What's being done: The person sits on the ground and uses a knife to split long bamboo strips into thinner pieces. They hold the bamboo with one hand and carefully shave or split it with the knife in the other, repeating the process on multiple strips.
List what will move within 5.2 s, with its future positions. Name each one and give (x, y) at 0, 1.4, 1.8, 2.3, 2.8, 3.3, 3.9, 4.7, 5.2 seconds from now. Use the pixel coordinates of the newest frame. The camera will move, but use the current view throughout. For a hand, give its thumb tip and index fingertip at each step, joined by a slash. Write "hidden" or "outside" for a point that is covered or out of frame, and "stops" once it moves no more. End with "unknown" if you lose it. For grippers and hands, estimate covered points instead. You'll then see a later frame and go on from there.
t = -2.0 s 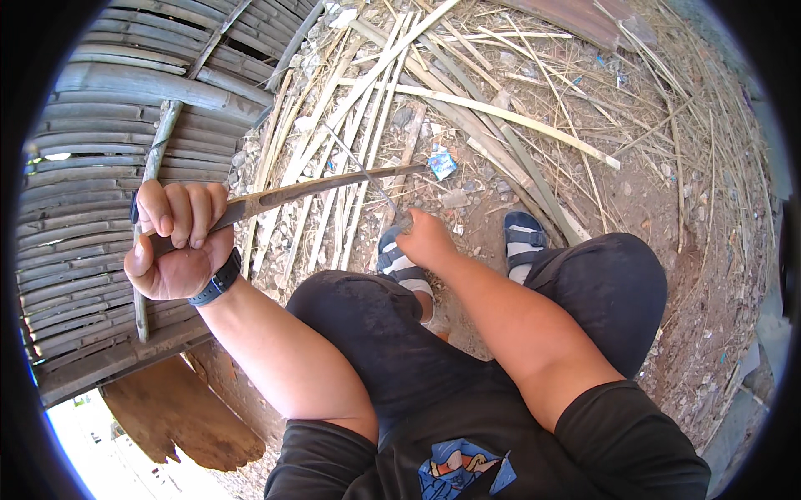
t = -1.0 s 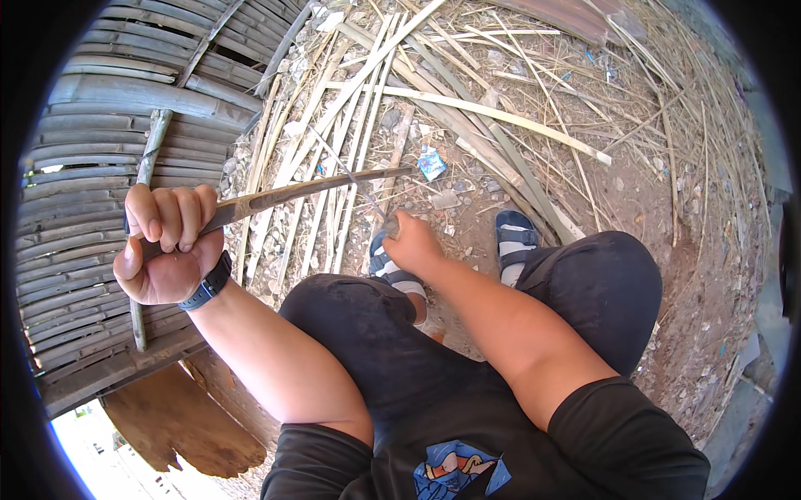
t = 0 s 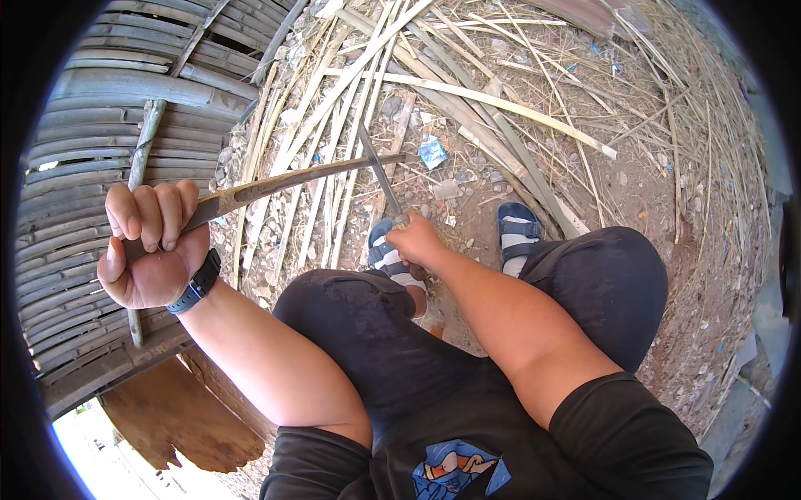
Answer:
long knife with wooden handle: (383, 180) (368, 180) (398, 181) (388, 188) (347, 185) (313, 184) (319, 185) (401, 184) (404, 169)
left hand: (110, 253)/(127, 236) (106, 253)/(123, 238) (107, 244)/(126, 227) (107, 238)/(129, 217) (106, 239)/(126, 219) (109, 237)/(126, 220) (107, 241)/(126, 219) (107, 241)/(127, 221) (119, 266)/(138, 252)
right hand: (392, 234)/(400, 218) (377, 237)/(386, 226) (404, 229)/(414, 214) (403, 240)/(409, 221) (389, 231)/(395, 214) (355, 229)/(369, 207) (369, 232)/(377, 208) (410, 232)/(421, 218) (412, 214)/(418, 204)

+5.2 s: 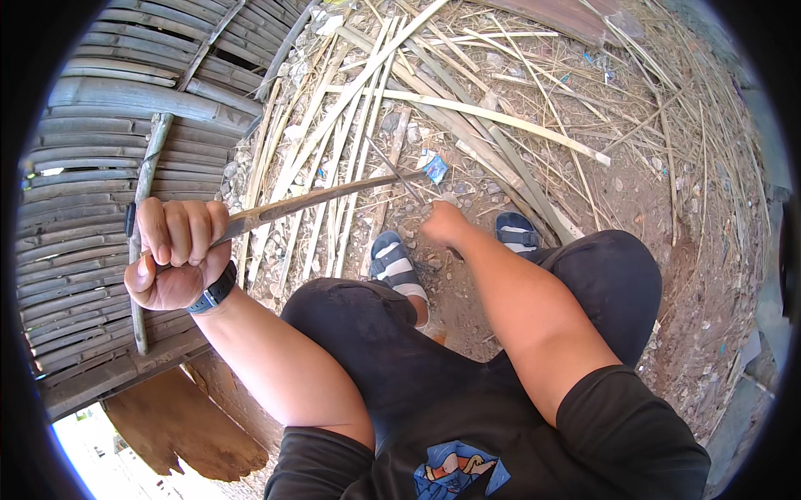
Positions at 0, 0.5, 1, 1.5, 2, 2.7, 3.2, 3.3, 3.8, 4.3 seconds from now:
long knife with wooden handle: (405, 182) (412, 197) (414, 199) (413, 203) (415, 202) (373, 189) (377, 181) (332, 180) (333, 187) (370, 191)
brown weathered bamboo strip: (283, 207) (282, 204) (275, 198) (264, 200) (268, 201) (266, 202) (254, 205) (250, 204) (248, 208) (259, 200)
left hand: (140, 264)/(157, 253) (137, 259)/(153, 242) (131, 241)/(149, 225) (127, 229)/(144, 207) (126, 228)/(144, 203) (126, 227)/(142, 199) (129, 228)/(146, 203) (131, 226)/(147, 202) (128, 224)/(143, 200) (129, 219)/(143, 194)
right hand: (414, 225)/(419, 216) (420, 244)/(430, 234) (419, 247)/(430, 235) (422, 247)/(430, 234) (426, 250)/(433, 240) (395, 243)/(402, 227) (388, 240)/(395, 220) (364, 239)/(369, 217) (366, 241)/(370, 223) (387, 245)/(393, 230)

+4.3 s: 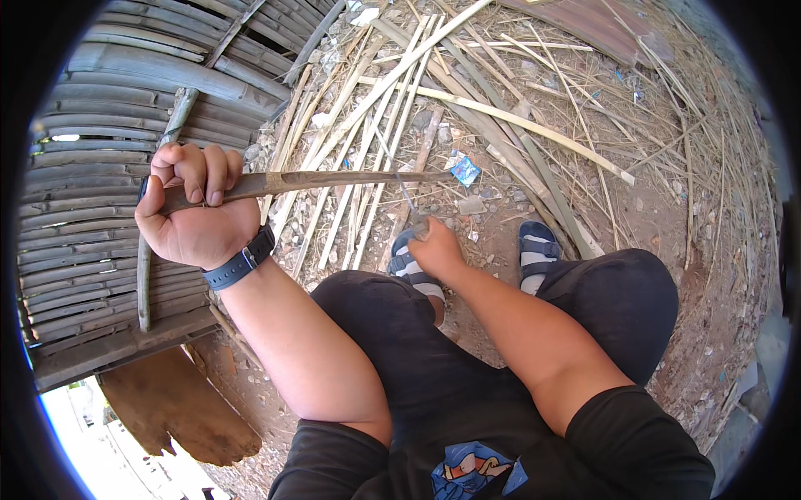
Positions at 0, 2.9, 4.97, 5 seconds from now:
long knife with wooden handle: (402, 185) (621, 163) hidden hidden
pale yellow bamboo strip: (508, 116) (492, 110) (658, 80) (653, 71)
left hand: (150, 186)/(171, 158) (159, 443)/(99, 394) (668, 99)/(652, 71) (663, 93)/(647, 66)
right hand: (415, 242)/(421, 227) (607, 165)/(616, 156) unknown

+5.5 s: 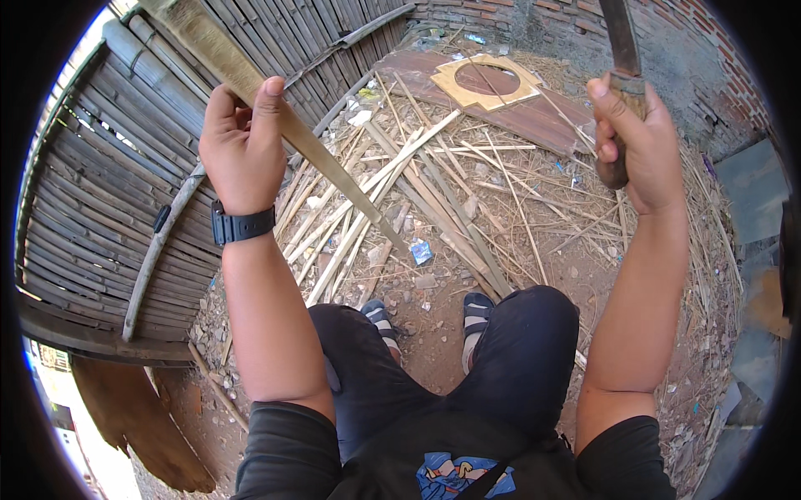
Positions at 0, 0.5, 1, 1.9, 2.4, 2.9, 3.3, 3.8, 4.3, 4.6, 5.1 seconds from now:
long knife with wooden handle: (625, 56) (409, 197) (439, 179) (326, 257) (339, 260) (327, 253) (333, 236) (362, 244) (373, 243) (344, 239) (344, 250)
pale yellow bamboo strip: (313, 150) (267, 230) (264, 229) (266, 233) (270, 233) (270, 232) (273, 232) (279, 235) (287, 226) (282, 229) (276, 240)
left hand: (284, 82)/(275, 88) (133, 202)/(177, 163) (143, 252)/(191, 203) (139, 254)/(178, 217) (139, 247)/(177, 213) (138, 251)/(178, 221) (150, 248)/(184, 243) (154, 249)/(184, 251) (157, 240)/(189, 236) (143, 235)/(185, 210) (134, 243)/(169, 220)
right hand: (589, 84)/(599, 99) (415, 251)/(426, 241) (432, 227)/(441, 230) (364, 306)/(367, 291) (371, 302)/(375, 289) (359, 298)/(368, 285) (359, 289)/(365, 274) (373, 291)/(378, 282) (378, 292)/(386, 281) (352, 290)/(362, 276) (352, 292)/(359, 281)

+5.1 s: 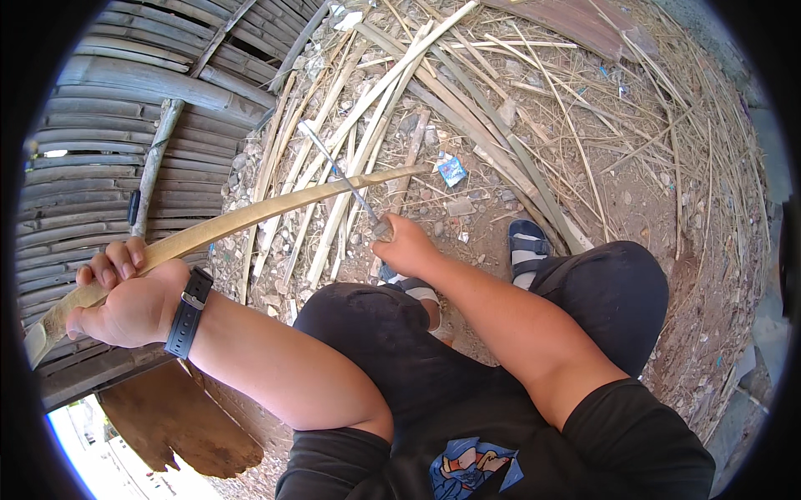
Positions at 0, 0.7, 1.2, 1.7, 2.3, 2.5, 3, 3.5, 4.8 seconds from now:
long knife with wooden handle: (353, 189) (316, 198) (317, 200) (308, 194) (353, 188) (411, 187) (415, 189) (428, 195) (352, 169)
pale yellow bamboo strip: (245, 216) (247, 212) (255, 203) (251, 205) (254, 205) (252, 202) (255, 204) (258, 204) (228, 215)
right hand: (372, 243)/(379, 225) (362, 247)/(367, 228) (368, 245)/(372, 228) (361, 244)/(365, 225) (390, 236)/(394, 216) (416, 237)/(424, 223) (420, 241)/(424, 236) (422, 243)/(428, 235) (374, 235)/(378, 222)

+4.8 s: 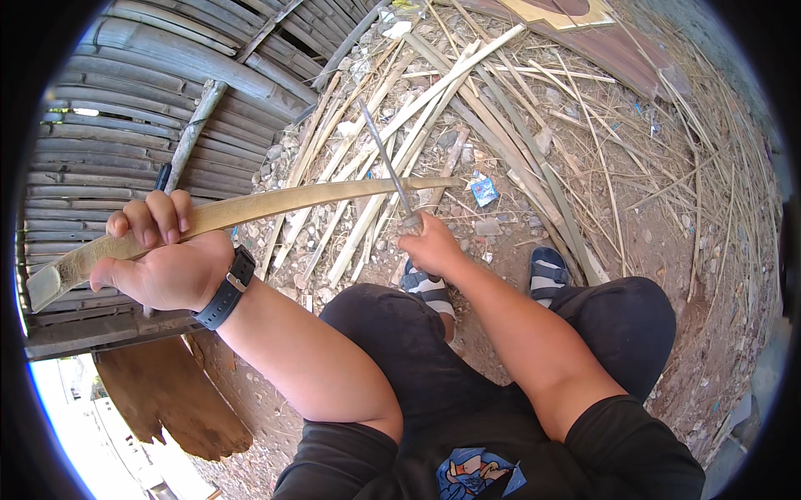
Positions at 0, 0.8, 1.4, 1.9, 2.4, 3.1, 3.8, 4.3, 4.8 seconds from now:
long knife with wooden handle: (393, 175) (438, 193) (455, 210) (461, 235) (416, 251) (589, 122) hidden (324, 78) (498, 21)
pale yellow bamboo strip: (275, 201) (290, 192) (276, 194) (287, 191) (289, 199) (312, 162) outside (318, 143) (287, 222)
left hand: (85, 288)/(124, 220) (89, 279)/(124, 217) (87, 260)/(124, 214) (93, 235)/(125, 218) (73, 308)/(110, 248) (138, 279)/(147, 242) (279, 103)/(247, 91) (197, 117)/(228, 74) (77, 313)/(109, 224)
right hand: (406, 243)/(410, 230) (435, 252)/(446, 239) (446, 254)/(455, 247) (452, 271)/(456, 270) (450, 284)/(452, 284) (552, 102)/(545, 105) outside (406, 155)/(410, 119) (478, 106)/(502, 85)

